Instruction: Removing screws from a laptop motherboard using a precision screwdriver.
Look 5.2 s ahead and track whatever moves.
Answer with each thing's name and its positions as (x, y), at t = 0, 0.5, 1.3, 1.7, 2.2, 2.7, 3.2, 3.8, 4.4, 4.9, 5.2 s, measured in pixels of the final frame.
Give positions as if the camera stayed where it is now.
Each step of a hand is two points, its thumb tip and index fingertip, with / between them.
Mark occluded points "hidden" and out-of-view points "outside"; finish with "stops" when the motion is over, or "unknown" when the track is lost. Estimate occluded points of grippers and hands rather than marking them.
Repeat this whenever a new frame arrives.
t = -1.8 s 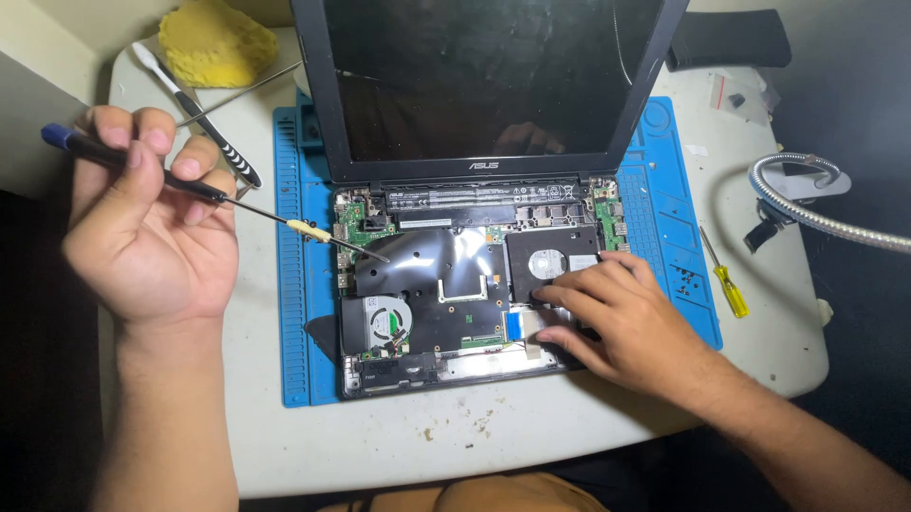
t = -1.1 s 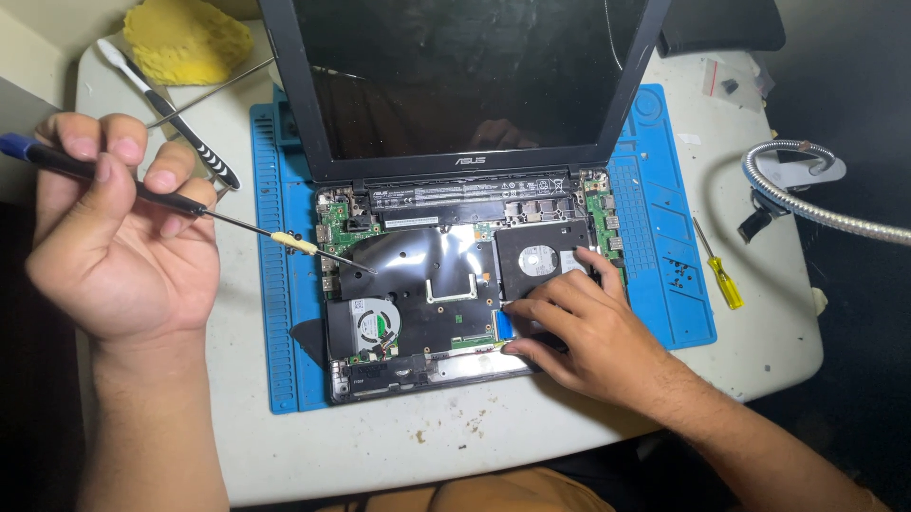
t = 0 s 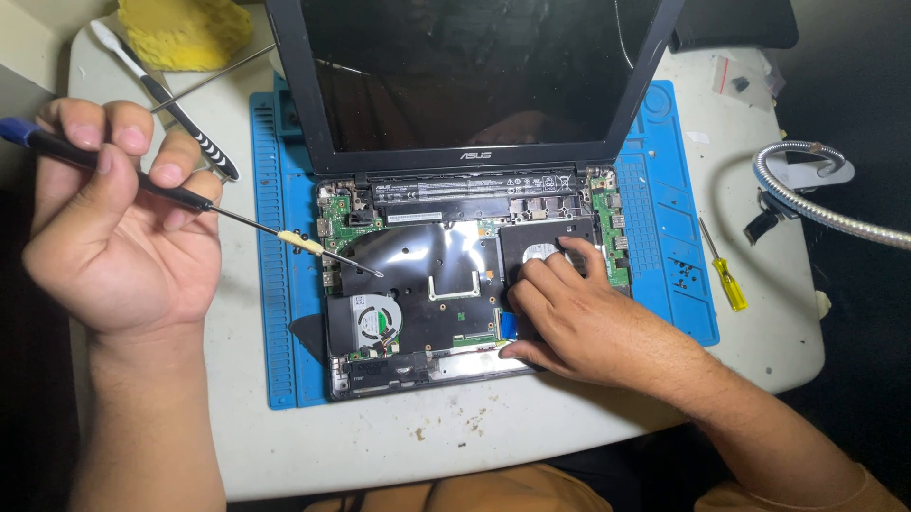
black precision screwdriver with blue cap: (201, 203) (208, 200) (209, 200) (212, 202) (211, 201) (205, 197) (29, 249) (189, 337) outside (225, 371) (231, 370)
left hand: (125, 153)/(90, 148) (139, 152)/(101, 150) (138, 155)/(101, 149) (141, 157)/(104, 151) (136, 157)/(94, 153) (131, 151)/(89, 151) outside (238, 359)/(245, 344) outside (185, 376)/(224, 359) (186, 372)/(227, 360)
right hand: (500, 349)/(530, 310) (505, 322)/(515, 320) (506, 351)/(519, 330) (517, 334)/(514, 315) (506, 335)/(489, 334) (417, 345)/(417, 335) (399, 351)/(396, 342) (398, 345)/(411, 337) (401, 351)/(401, 338) (411, 357)/(406, 342) (413, 360)/(407, 342)

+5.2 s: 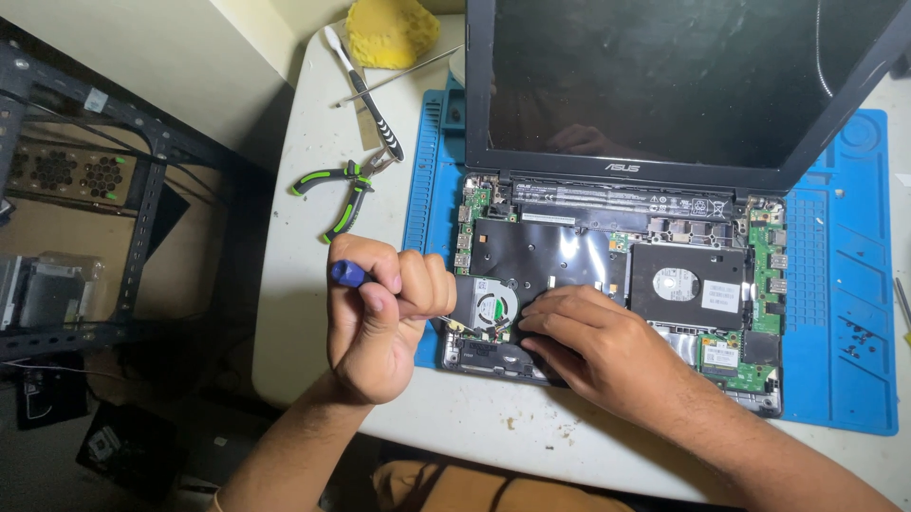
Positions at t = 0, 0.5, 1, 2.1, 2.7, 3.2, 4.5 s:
black precision screwdriver with blue cap: (399, 300) (452, 360) (486, 397) (448, 365) hidden hidden (436, 349)
left hand: (374, 291)/(393, 294) (456, 360)/(494, 366) (531, 394)/(500, 366) (493, 359)/(455, 329) (448, 350)/(468, 333) (459, 344)/(474, 328) (490, 342)/(437, 315)
right hand: (524, 346)/(521, 328) (525, 353)/(521, 328) (530, 349)/(522, 330) (679, 250)/(682, 241) (710, 238)/(714, 231) (702, 241)/(709, 230) (516, 338)/(501, 319)

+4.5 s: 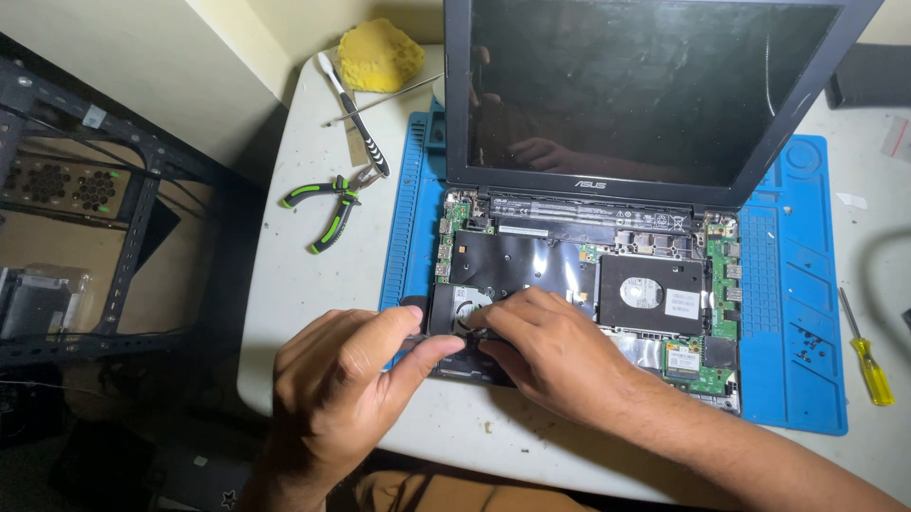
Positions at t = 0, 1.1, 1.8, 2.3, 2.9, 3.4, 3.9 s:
black precision screwdriver with blue cap: (406, 348) hidden (395, 312) (422, 308) (394, 318) (298, 317) (273, 324)
left hand: (459, 344)/(405, 316) (432, 359)/(430, 333) (370, 299)/(301, 283) (393, 295)/(327, 276) (361, 314)/(285, 294) (247, 309)/(155, 307) (209, 304)/(123, 284)
right hand: (490, 345)/(475, 327) (472, 333)/(475, 340) (526, 319)/(539, 322) (516, 318)/(537, 313) (530, 307)/(538, 275) (542, 292)/(550, 287) (547, 293)/(548, 301)

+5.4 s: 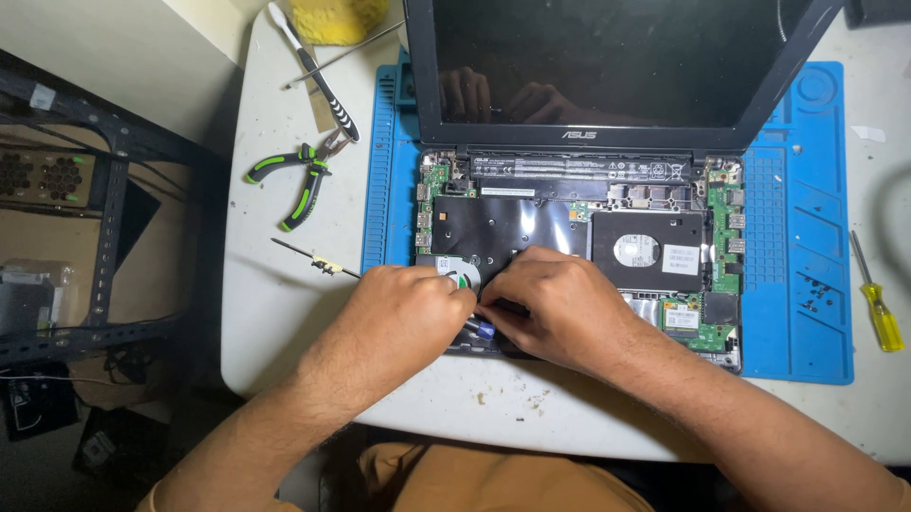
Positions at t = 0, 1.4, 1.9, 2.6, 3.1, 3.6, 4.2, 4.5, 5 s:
black precision screwdriver with blue cap: (356, 276) (366, 292) (338, 285) (316, 320) (364, 385) (375, 384) (343, 368) stops
left hand: (446, 300)/(454, 310) (422, 305)/(455, 301) (414, 301)/(443, 293) (419, 312)/(418, 312) (446, 337)/(445, 329) (437, 358)/(450, 321) (457, 343)/(443, 326) stops
right hand: (494, 311)/(488, 302) (480, 305)/(487, 304) (481, 303)/(480, 291) (481, 327)/(444, 315) (480, 318)/(465, 314) (455, 359)/(455, 310) (452, 367)/(456, 316) stops

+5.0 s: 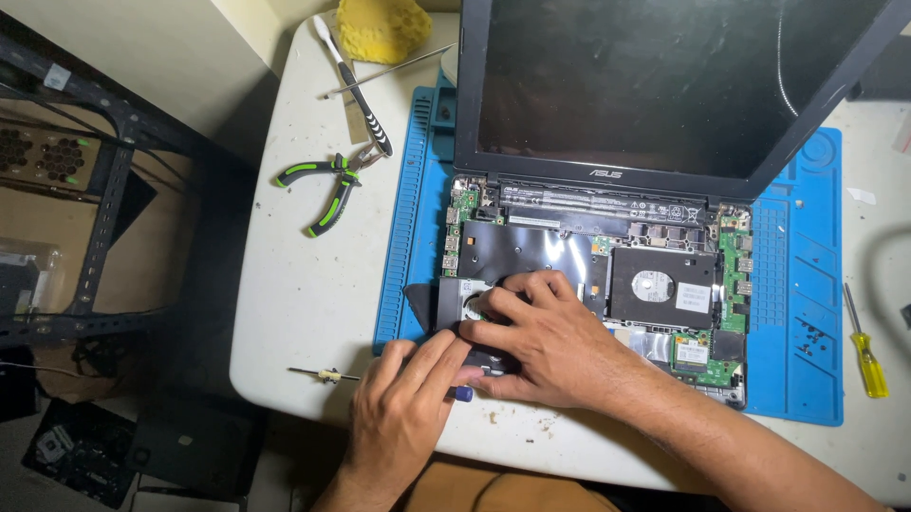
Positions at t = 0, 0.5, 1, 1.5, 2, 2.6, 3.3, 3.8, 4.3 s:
black precision screwdriver with blue cap: (370, 381) (373, 374) (428, 375) (478, 365) (606, 340) (795, 142) (794, 156) (797, 149) (808, 173)
left hand: (479, 361)/(463, 340) (483, 354)/(469, 338) (472, 357)/(462, 339) (443, 374)/(437, 338) (657, 354)/(634, 310) (821, 134)/(799, 151) (824, 148)/(803, 164) (827, 142)/(805, 158) (845, 166)/(819, 180)
right hand: (469, 382)/(471, 334) (475, 378)/(480, 337) (487, 393)/(487, 339) (757, 228)/(752, 208) (758, 243)/(766, 225) (753, 245)/(759, 226) stops

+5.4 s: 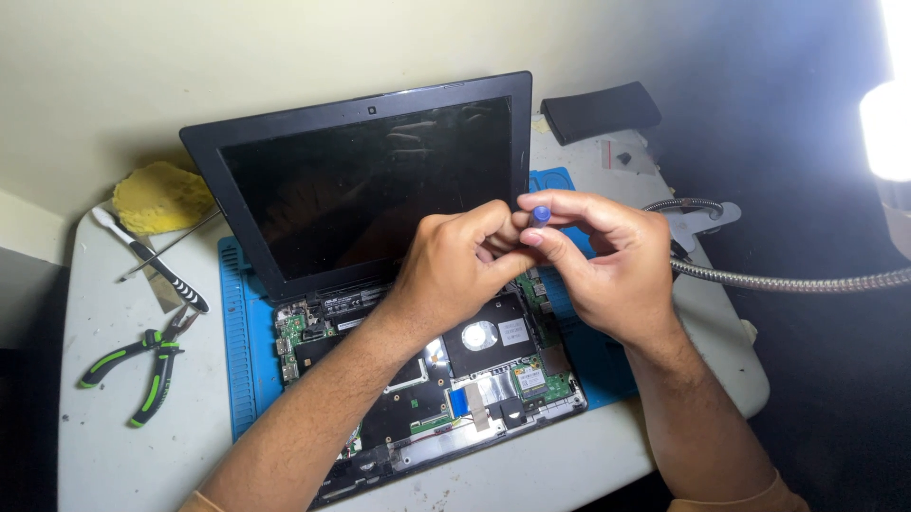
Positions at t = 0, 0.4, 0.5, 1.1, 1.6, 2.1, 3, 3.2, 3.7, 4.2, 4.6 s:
black precision screwdriver with blue cap: (535, 223) (535, 229) (525, 223) (517, 225) (524, 226) (515, 241) (521, 242) (526, 246) (527, 245) (528, 246) (526, 236)
left hand: (533, 251)/(516, 248) (536, 254)/(532, 234) (539, 251)/(535, 228) (527, 241)/(555, 195) (538, 240)/(551, 196) (548, 239)/(548, 199) (542, 236)/(564, 205) (548, 235)/(566, 207) (545, 236)/(567, 203) (542, 239)/(569, 200) (528, 236)/(560, 196)
right hand: (529, 222)/(531, 190) (561, 219)/(545, 186) (577, 219)/(567, 174) (562, 220)/(550, 193) (562, 222)/(545, 203) (520, 249)/(530, 215) (524, 251)/(531, 194) (508, 259)/(544, 195) (520, 251)/(542, 200) (527, 250)/(549, 217) (527, 251)/(538, 203)

